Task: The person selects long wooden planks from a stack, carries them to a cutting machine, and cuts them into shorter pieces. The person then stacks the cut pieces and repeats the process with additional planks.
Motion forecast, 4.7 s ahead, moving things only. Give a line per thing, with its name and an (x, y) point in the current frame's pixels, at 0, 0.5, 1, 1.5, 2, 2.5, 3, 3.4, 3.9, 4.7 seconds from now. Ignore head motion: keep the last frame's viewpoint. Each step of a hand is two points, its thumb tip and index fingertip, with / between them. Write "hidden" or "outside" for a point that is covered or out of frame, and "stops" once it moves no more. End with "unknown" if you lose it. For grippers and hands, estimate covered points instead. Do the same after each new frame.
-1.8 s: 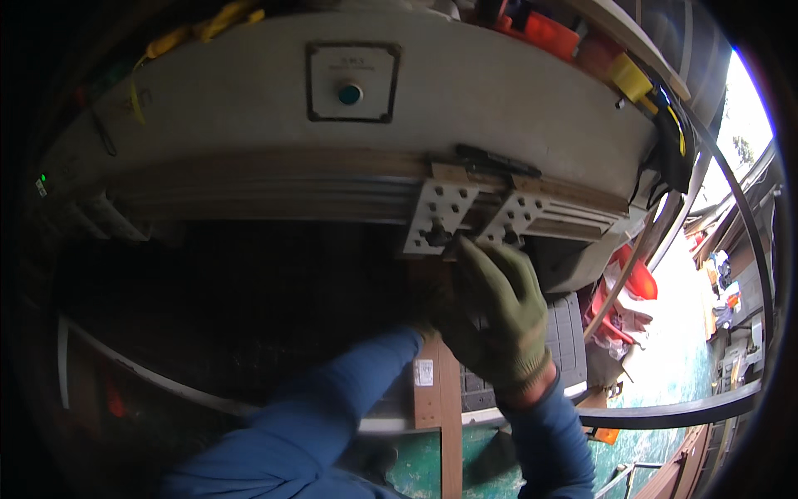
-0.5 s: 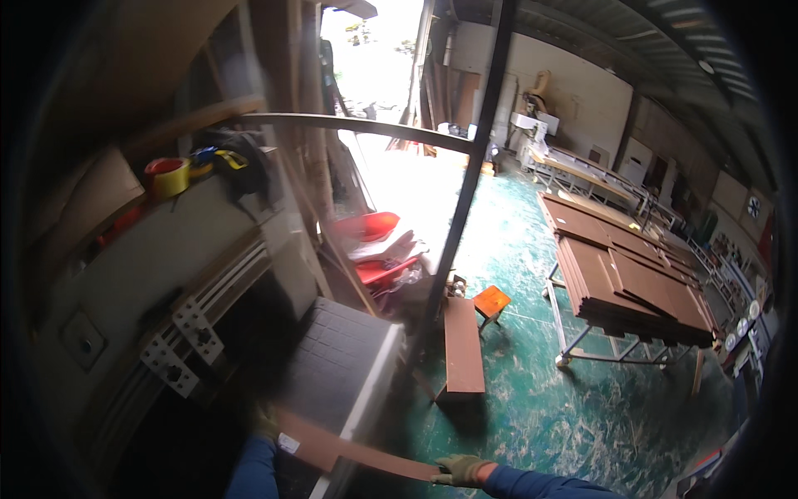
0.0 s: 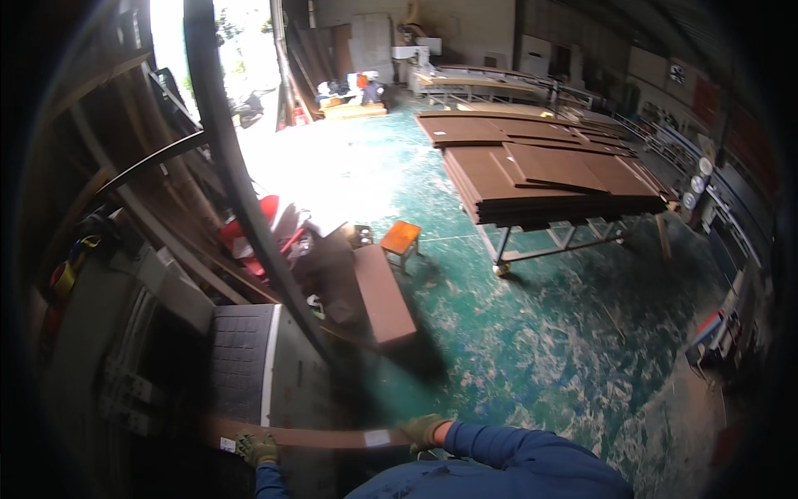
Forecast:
right hand: (413, 453)/(404, 432) (409, 447)/(402, 429) (409, 446)/(402, 428) (409, 448)/(402, 428) (410, 448)/(404, 429) (412, 446)/(408, 429) (425, 444)/(419, 426) (428, 438)/(421, 418) stops

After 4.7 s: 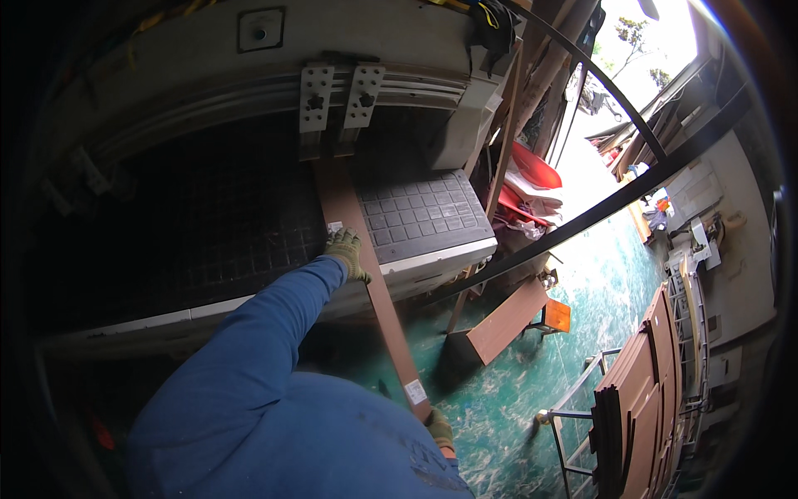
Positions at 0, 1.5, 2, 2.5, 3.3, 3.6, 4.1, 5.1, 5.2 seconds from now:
long narrow brown wooden plank: (377, 294) (376, 310) (375, 310) (405, 327) (520, 381) (489, 414) (384, 337) (339, 295) (339, 294)
short brown wooden plank with drilled holes: (333, 222) (336, 249) (338, 260) (393, 274) (602, 361) (547, 439) (404, 428) (409, 348) (405, 337)
left hand: (368, 280)/(355, 233) (339, 285)/(331, 296) (363, 320)/(372, 321) (428, 360)/(436, 348) (506, 401)/(505, 369) (464, 432)/(469, 407) (407, 406)/(419, 386) (344, 231)/(336, 204) (344, 231)/(336, 204)
right hand: (410, 423)/(426, 409) (412, 443)/(424, 432) (416, 461)/(425, 448) (424, 469)/(438, 459) (509, 465)/(538, 457) (474, 429)/(490, 409) (398, 453)/(415, 443) (409, 339)/(413, 337) (404, 323)/(410, 319)

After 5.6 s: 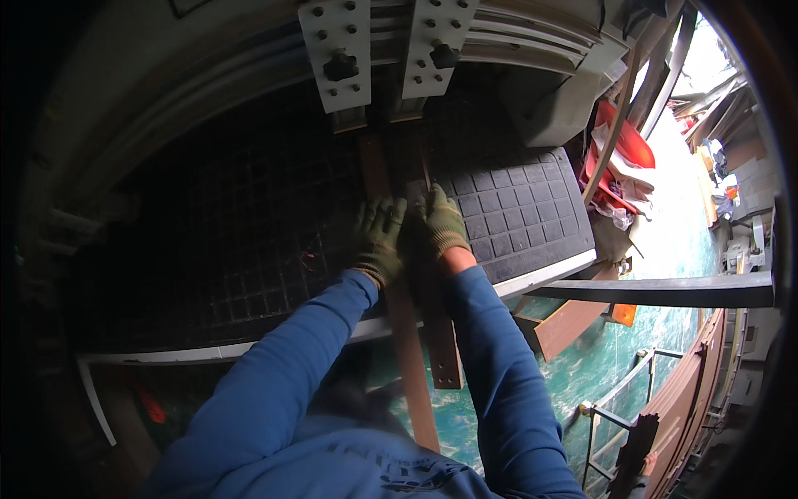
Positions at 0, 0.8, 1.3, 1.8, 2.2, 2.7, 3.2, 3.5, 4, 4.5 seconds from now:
long narrow brown wooden plank: (400, 312) (406, 314) (410, 302) (403, 290) (400, 290) (403, 294) (402, 301) (394, 294) (403, 302) (408, 279)
short brown wooden plank with drilled holes: (429, 268) (416, 231) (417, 216) (411, 204) (406, 203) (409, 209) (414, 220) (408, 216) (410, 213) (423, 227)
left hand: (411, 238)/(400, 198) (408, 227)/(396, 196) (400, 193)/(386, 161) (393, 180)/(382, 148) (393, 178)/(387, 151) (394, 179)/(398, 164) (395, 176)/(396, 164) (396, 176)/(397, 164) (398, 176)/(398, 164) (409, 186)/(411, 173)
right hand: (418, 200)/(437, 184) (413, 257)/(424, 226) (409, 220)/(416, 192) (402, 210)/(410, 182) (400, 200)/(409, 174) (406, 203)/(413, 180) (423, 280)/(440, 264) (422, 281)/(438, 266) (421, 278)/(437, 275) (349, 120)/(352, 58)

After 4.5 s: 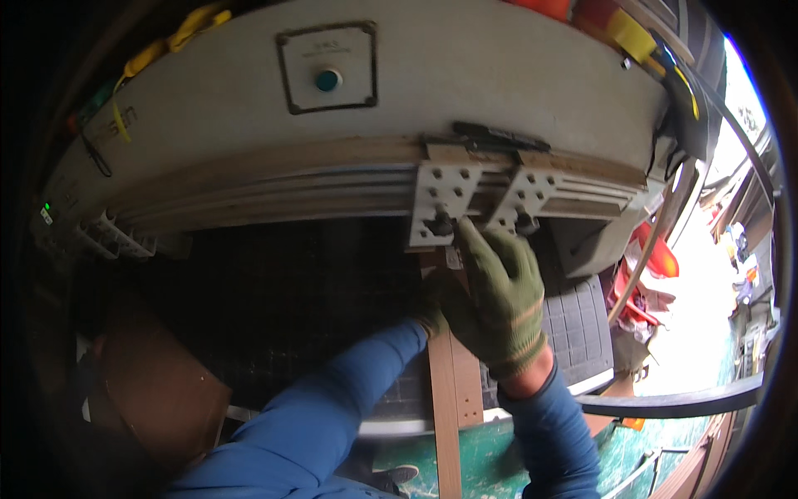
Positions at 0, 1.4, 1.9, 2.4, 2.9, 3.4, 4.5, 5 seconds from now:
long narrow brown wooden plank: (443, 387) (433, 414) (434, 435) (426, 439) (425, 436) (426, 423) (426, 427) (435, 422)
short brown wooden plank with drilled holes: (464, 343) (457, 344) (450, 356) (437, 327) (437, 327) (436, 315) (436, 324) (455, 345)
left hand: (458, 305)/(461, 293) (456, 304)/(454, 283) (454, 323)/(453, 303) (446, 311)/(444, 289) (446, 308)/(446, 293) (444, 301)/(440, 280) (446, 308)/(442, 288) (456, 328)/(458, 309)
right hand: (444, 276)/(460, 227) outside/(493, 497) outside outside/(450, 498) outside outside/(441, 498) outside/(438, 498) outside

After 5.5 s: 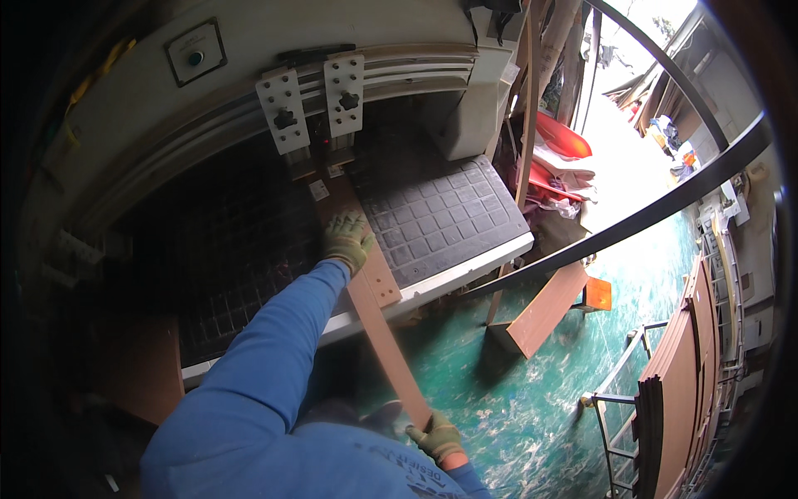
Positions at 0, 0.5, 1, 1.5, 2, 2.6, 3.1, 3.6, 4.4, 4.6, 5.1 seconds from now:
long narrow brown wooden plank: (372, 318) (371, 318) (371, 319) (371, 318) (372, 323) (379, 344) (385, 348) (473, 353) (480, 407) (496, 428) (493, 441)
short brown wooden plank with drilled holes: (363, 240) (363, 240) (363, 239) (363, 239) (364, 238) (365, 258) (365, 258) (367, 259) (343, 275) (364, 304) (388, 279)
right hand: (408, 430)/(422, 418) (406, 430)/(420, 417) (407, 431)/(423, 417) (407, 431)/(422, 417) (395, 411)/(418, 381) (426, 453)/(437, 438) (453, 471)/(467, 454) (450, 447)/(469, 431) (426, 478)/(441, 471) (431, 487)/(446, 479) outside/(450, 494)

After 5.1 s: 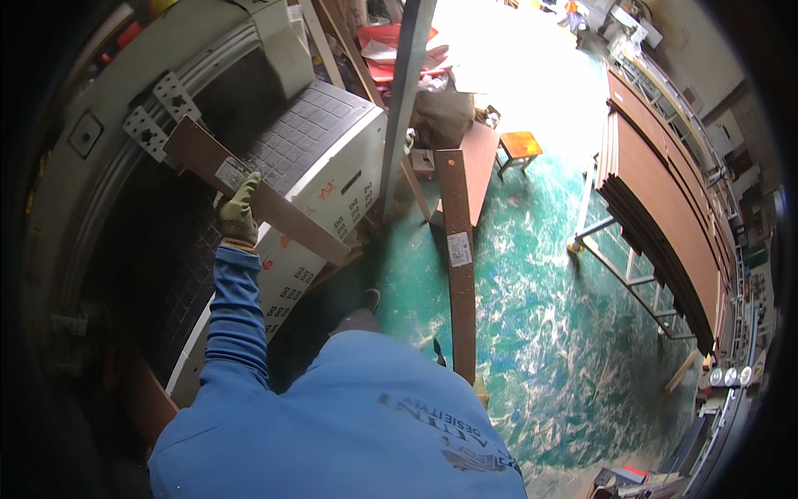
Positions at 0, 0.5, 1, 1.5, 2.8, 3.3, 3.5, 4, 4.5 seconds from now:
long narrow brown wooden plank: (463, 306) (462, 320) (448, 312) (443, 297) (517, 428) outside outside outside outside
short brown wooden plank with drilled holes: (254, 193) (351, 211) (365, 228) (361, 223) hidden hidden hidden hidden hidden
left hand: (257, 180)/(252, 176) (360, 208)/(353, 204) (359, 224)/(359, 226) (351, 221)/(346, 225) (521, 427)/(533, 427) outside outside outside outside
right hand: (442, 395)/(456, 383) (440, 393)/(456, 388) (419, 370)/(438, 373) (422, 352)/(442, 353) (472, 455)/(491, 464) (355, 468)/(351, 465) (353, 432)/(350, 424) outside outside

